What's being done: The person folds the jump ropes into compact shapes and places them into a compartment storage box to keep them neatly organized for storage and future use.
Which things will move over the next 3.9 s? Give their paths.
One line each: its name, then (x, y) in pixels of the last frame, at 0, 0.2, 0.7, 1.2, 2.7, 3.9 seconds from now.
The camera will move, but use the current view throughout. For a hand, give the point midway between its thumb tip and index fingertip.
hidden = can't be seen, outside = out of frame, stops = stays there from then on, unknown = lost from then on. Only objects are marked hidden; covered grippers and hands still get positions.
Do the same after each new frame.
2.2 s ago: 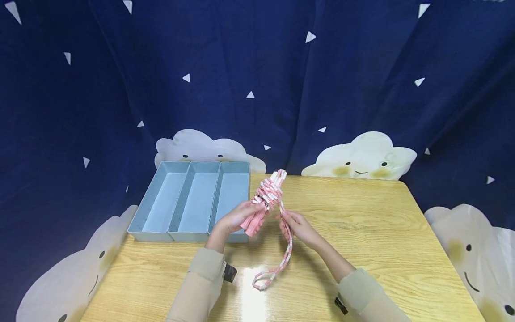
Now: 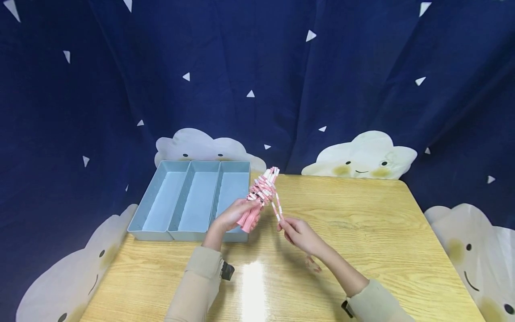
pink and white beaded jump rope: (261, 196) (262, 198) (269, 209) (269, 219) (275, 239) (277, 239)
left hand: (262, 207) (264, 210) (267, 221) (268, 231) (267, 247) (266, 249)
right hand: (281, 226) (280, 226) (283, 226) (285, 225) (287, 222) (292, 219)

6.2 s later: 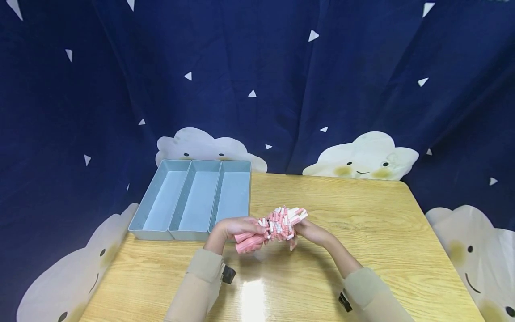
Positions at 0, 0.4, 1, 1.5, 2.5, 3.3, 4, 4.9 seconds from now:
pink and white beaded jump rope: (274, 227) (273, 224) (271, 223) (271, 223) (267, 219) (267, 218) (267, 218) (270, 222)

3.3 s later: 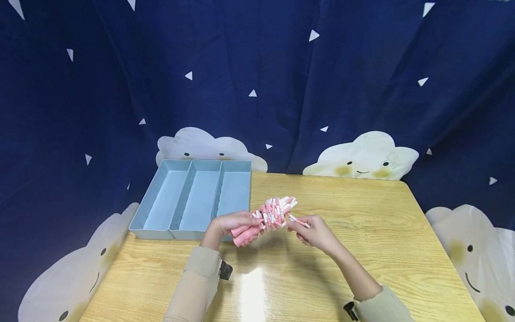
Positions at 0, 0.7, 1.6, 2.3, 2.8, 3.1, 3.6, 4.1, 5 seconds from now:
pink and white beaded jump rope: (268, 217) (267, 218) (271, 221) (274, 222) (276, 220) (277, 220) (277, 217) (281, 218) (282, 219)
left hand: (262, 229) (262, 229) (266, 232) (269, 231) (271, 231) (273, 231) (273, 230) (277, 231) (276, 234)
right hand: (290, 227) (293, 227) (299, 226) (295, 216) (297, 211) (300, 205) (299, 204) (306, 201) (304, 200)

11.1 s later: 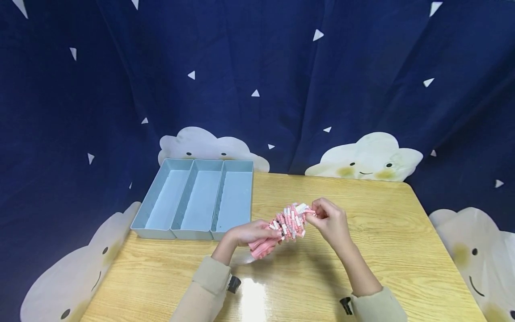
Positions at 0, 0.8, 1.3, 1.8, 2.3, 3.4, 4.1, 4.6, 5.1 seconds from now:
pink and white beaded jump rope: (286, 226) (286, 226) (286, 227) (286, 229) (287, 231) (289, 234) stops
right hand: (313, 212) (309, 211) (310, 207) (310, 213) (314, 209) (308, 208) (308, 211) (311, 218) (310, 224)

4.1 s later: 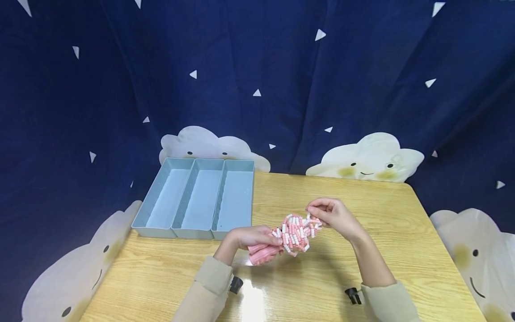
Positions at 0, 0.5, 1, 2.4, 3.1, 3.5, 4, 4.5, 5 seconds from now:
right hand: (309, 210) (312, 218) (311, 224) (311, 214) (310, 212) (309, 222) (308, 217) (308, 213) (306, 213)

